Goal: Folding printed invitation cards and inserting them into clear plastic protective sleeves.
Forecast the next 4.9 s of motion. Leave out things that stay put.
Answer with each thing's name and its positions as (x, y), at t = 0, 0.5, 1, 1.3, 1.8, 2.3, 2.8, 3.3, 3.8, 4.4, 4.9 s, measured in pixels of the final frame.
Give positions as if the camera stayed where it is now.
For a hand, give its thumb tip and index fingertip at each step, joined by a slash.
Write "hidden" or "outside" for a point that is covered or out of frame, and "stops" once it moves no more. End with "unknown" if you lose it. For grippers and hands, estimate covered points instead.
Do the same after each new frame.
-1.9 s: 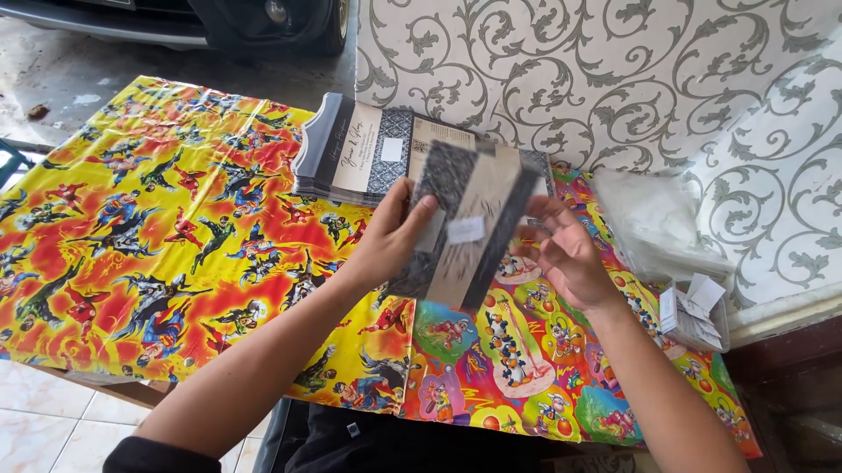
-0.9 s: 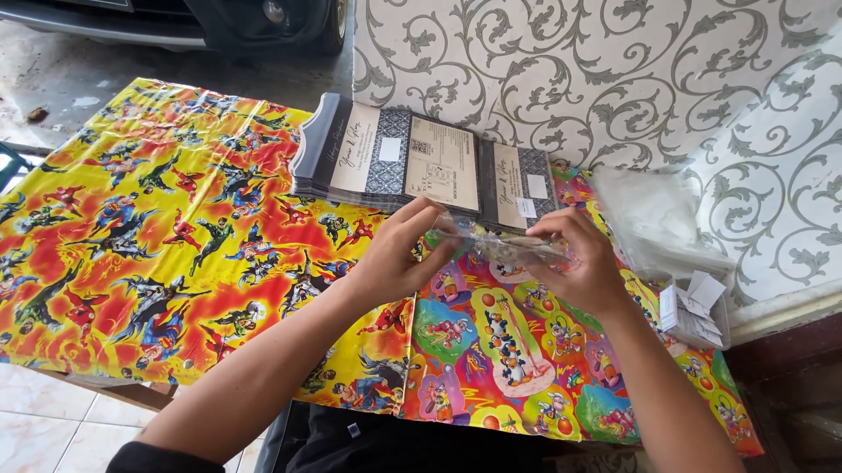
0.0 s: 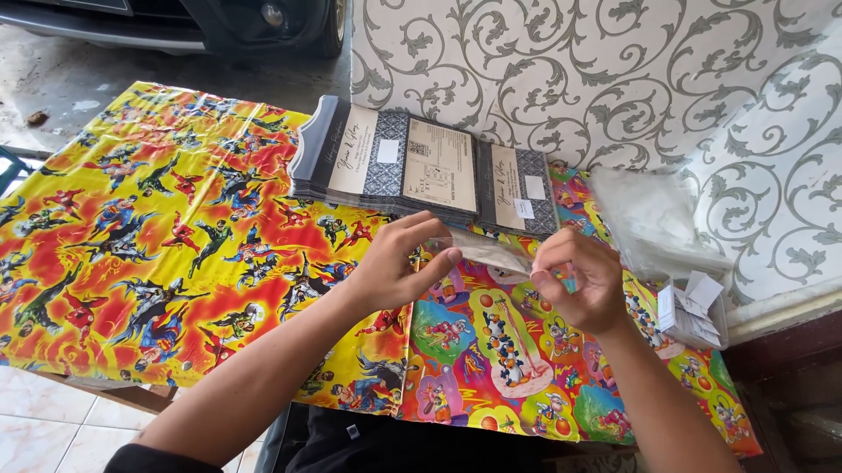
invitation card in clear sleeve: (492, 251) (487, 262) (471, 288) (473, 288) (473, 290) (473, 290) (473, 290) (473, 290) (475, 292) (474, 291) (482, 218)
left hand: (457, 256)/(456, 251) (453, 271)/(456, 273) (443, 342)/(440, 330) (442, 340)/(442, 333) (441, 336)/(446, 328) (431, 332)/(446, 321) (429, 335)/(454, 330) (428, 334)/(455, 328) (432, 354)/(448, 339) (435, 350)/(442, 332) (425, 216)/(428, 219)
right hand: (531, 274)/(536, 276) (534, 290)/(538, 297) (505, 358)/(511, 355) (497, 361)/(506, 362) (493, 352)/(502, 358) (500, 348)/(500, 346) (526, 350)/(524, 351) (481, 344)/(501, 337) (532, 346)/(535, 325) (532, 275)/(508, 259) (521, 251)/(517, 240)

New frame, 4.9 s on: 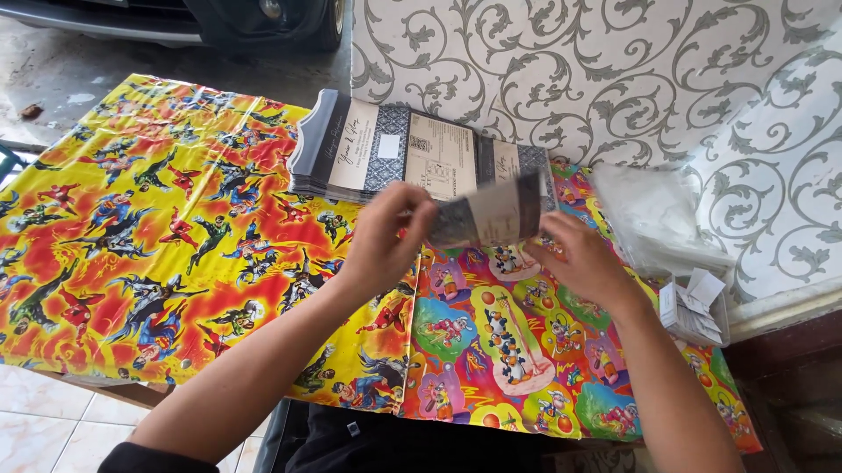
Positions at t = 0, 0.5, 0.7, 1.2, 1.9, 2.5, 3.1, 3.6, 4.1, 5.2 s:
invitation card in clear sleeve: (484, 214) (512, 200) (503, 200) (498, 210) (483, 226) (486, 226) (546, 162) (520, 187) (513, 182) (522, 187)
invitation card with scalloped flap: (389, 148) (389, 148) (389, 148) (389, 148) (389, 148) (389, 148) (389, 148) (389, 148) (389, 148) (446, 183)
left hand: (428, 212)/(430, 215) (418, 198)/(420, 206) (425, 201)/(420, 212) (422, 226)/(414, 220) (417, 240)/(408, 236) (415, 239)/(410, 234) (421, 243)/(410, 223) (421, 236)/(417, 220) (378, 195)/(399, 180) (390, 178)/(413, 165)
right hand: (523, 248)/(519, 236) (583, 203)/(602, 187) (579, 204)/(592, 191) (569, 207)/(575, 202) (550, 221)/(550, 212) (557, 216)/(557, 207) (594, 195)/(605, 192) (543, 236)/(558, 211) (527, 236)/(542, 213) (522, 231)/(542, 204)

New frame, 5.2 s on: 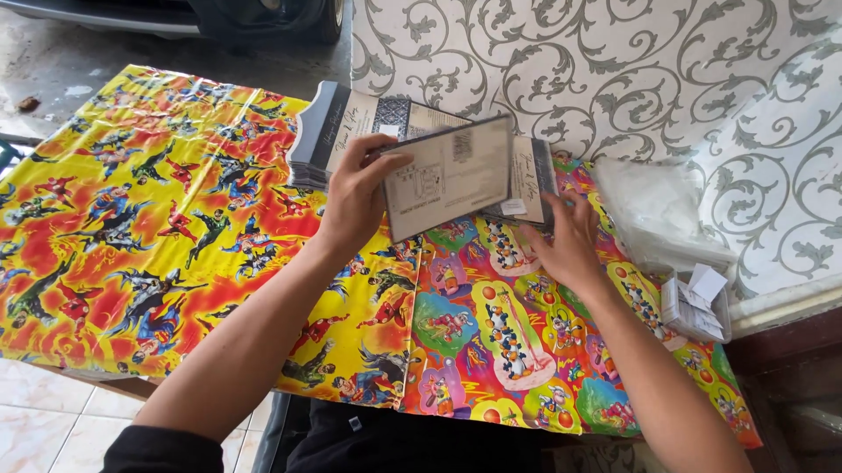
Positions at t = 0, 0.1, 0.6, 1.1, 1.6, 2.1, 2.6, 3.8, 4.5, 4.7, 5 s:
invitation card with scalloped flap: (447, 177) (466, 176) (486, 246) (473, 293) (475, 337) (495, 293) stops
left hand: (391, 172)/(414, 159) (389, 169)/(414, 157) (423, 228)/(427, 219) (446, 275)/(441, 269) (464, 323)/(471, 304) (468, 311)/(477, 300) (457, 299)/(460, 249) (459, 296)/(453, 255) (456, 273)/(455, 257) (449, 260)/(449, 258) (448, 255)/(448, 252)
right hand: (523, 226)/(543, 199) (532, 219)/(552, 190) (565, 199)/(557, 192) (506, 273)/(502, 270) (488, 279)/(475, 256) (513, 251)/(511, 225) (490, 275)/(482, 261) (555, 241)/(546, 238) (572, 235)/(574, 238) (616, 220)/(630, 204) (627, 222)/(635, 217)

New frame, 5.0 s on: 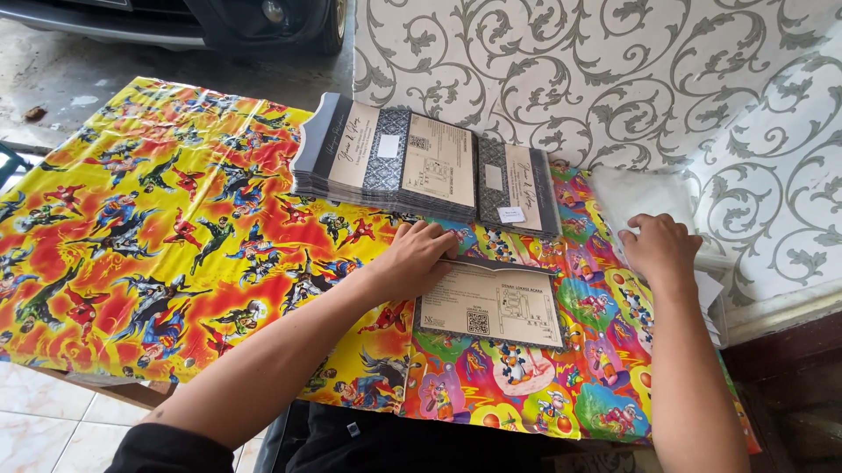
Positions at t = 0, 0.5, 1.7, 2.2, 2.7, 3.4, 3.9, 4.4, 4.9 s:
invitation card with scalloped flap: (489, 302) (494, 299) (393, 283) (365, 273) (383, 288) (443, 301) (453, 306) (463, 305) (465, 307)
clear plastic sleeve: hidden (637, 219) (507, 224) (500, 246) (514, 258) (559, 301) (562, 281) (562, 274) (562, 272)
left hand: (449, 262)/(448, 259) (461, 242)/(462, 241) (402, 259)/(406, 256) (391, 258)/(398, 246) (401, 265)/(405, 247) (435, 271)/(431, 258) (455, 278)/(455, 262) (454, 269)/(456, 260) (461, 268)/(464, 267)
right hand: (625, 230)/(633, 225) (652, 209)/(650, 216) (466, 289)/(462, 278) (468, 309)/(463, 292) (474, 287)/(474, 276) (493, 269)/(497, 263) (473, 276)/(476, 268) stops

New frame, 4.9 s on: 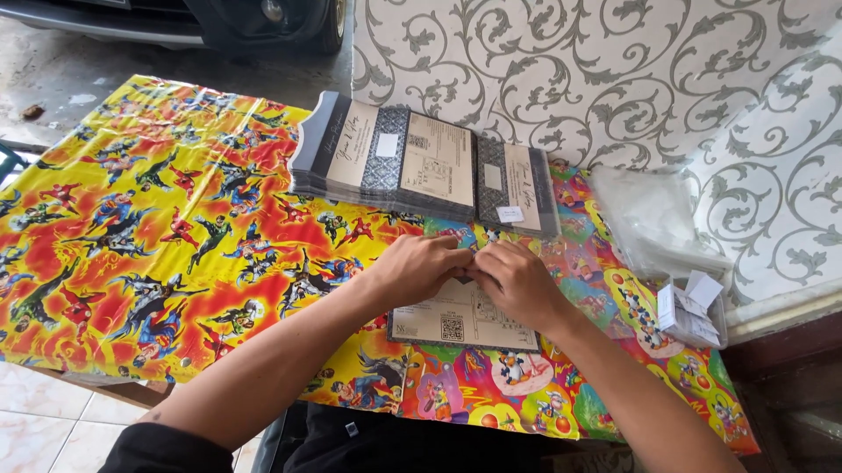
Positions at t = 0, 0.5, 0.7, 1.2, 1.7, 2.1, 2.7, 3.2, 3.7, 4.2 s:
invitation card with scalloped flap: (463, 309) (463, 308) (463, 310) (462, 310) (457, 306) (449, 303) (470, 295) (470, 297) (477, 296) (469, 294)
clear plastic sleeve: (560, 273) (564, 273) (564, 274) (566, 274) (563, 291) (565, 310) (583, 303) (587, 306) (594, 303) (585, 305)
left hand: (460, 269)/(463, 268) (460, 268)/(465, 266) (458, 270)/(459, 263) (459, 268)/(462, 267) (455, 262)/(456, 266) (438, 256)/(435, 256) (420, 242)/(404, 248) (426, 249)/(411, 252) (420, 249)/(415, 254) (413, 244)/(404, 247)
right hand: (469, 272)/(472, 271) (470, 271)/(473, 273) (469, 268)/(470, 269) (468, 270)/(467, 267) (480, 267)/(485, 269) (497, 265)/(508, 272) (515, 257)/(529, 267) (519, 259)/(540, 269) stops

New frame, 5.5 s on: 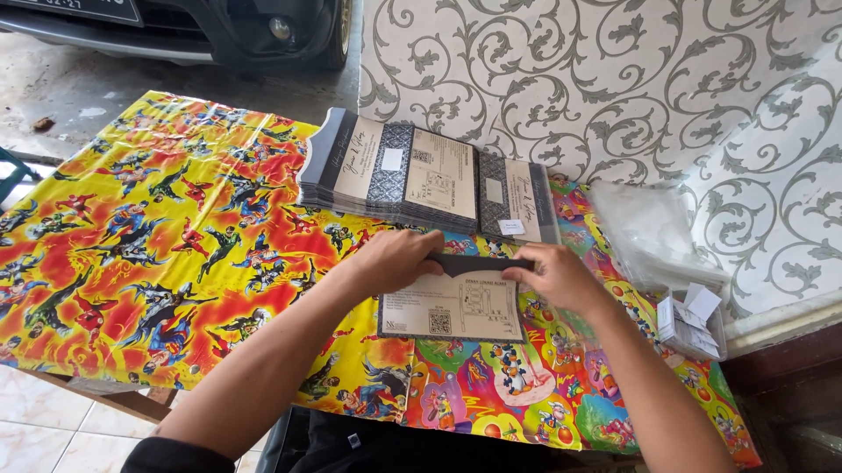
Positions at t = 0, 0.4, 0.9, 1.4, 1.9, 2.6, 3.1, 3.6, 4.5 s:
invitation card with scalloped flap: (451, 298) (443, 284) (435, 276) (437, 278) (441, 275) (442, 272) (440, 269) (439, 287) (392, 297)
clear plastic sleeve: (570, 313) (578, 313) (555, 307) (549, 289) (551, 291) (554, 282) (567, 301) (583, 301) (539, 288)
left hand: (438, 270)/(435, 256) (411, 257)/(407, 251) (399, 249)/(394, 246) (404, 249)/(400, 246) (432, 270)/(433, 258) (443, 312)/(429, 270) (437, 303)/(426, 273) (419, 338)/(422, 277) (427, 295)/(425, 276)
right hand: (502, 275)/(517, 282) (524, 269)/(534, 281) (494, 286)/(497, 278) (472, 324)/(474, 292) (472, 311)/(474, 293) (459, 304)/(454, 294) (503, 292)/(500, 293) (529, 273)/(528, 277) (472, 322)/(460, 296)

